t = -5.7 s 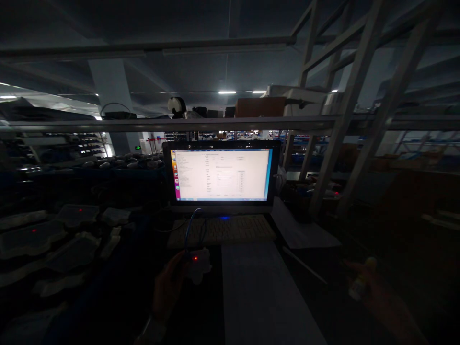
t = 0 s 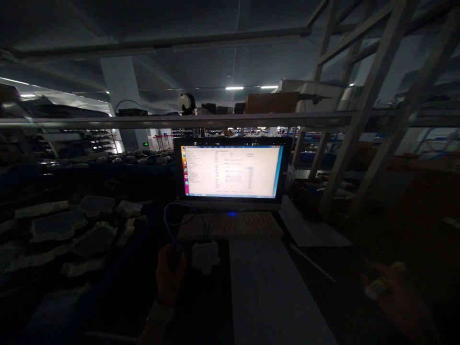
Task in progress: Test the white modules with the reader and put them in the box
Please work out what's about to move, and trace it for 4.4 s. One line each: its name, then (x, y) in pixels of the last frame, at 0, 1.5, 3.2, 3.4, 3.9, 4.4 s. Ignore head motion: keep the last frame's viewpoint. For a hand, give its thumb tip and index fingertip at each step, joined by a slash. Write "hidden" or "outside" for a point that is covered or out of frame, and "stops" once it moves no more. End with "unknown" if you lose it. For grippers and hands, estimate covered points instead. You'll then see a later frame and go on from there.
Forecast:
yellow and white marker: (384, 282) (384, 290) (409, 339) (417, 344) outside (410, 342)
right hand: (362, 274)/(364, 265) (359, 287)/(362, 274) (372, 318)/(383, 314) (380, 320)/(393, 322) (379, 317)/(390, 327) (378, 315)/(390, 325)

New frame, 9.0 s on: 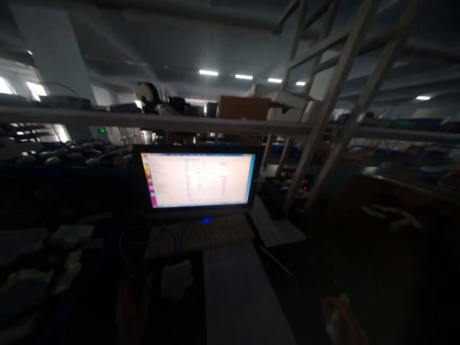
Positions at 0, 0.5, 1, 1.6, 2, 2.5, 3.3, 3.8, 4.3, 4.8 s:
yellow and white marker: (336, 318) (342, 323) stops

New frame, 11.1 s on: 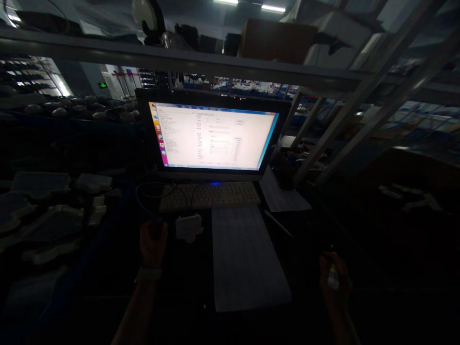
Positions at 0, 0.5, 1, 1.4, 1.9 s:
yellow and white marker: (333, 275) (328, 270) (328, 268) (330, 273) (311, 258)
right hand: (321, 258)/(322, 254) (317, 262)/(321, 254) (319, 264)/(320, 254) (319, 258)/(320, 254) (301, 244)/(291, 237)

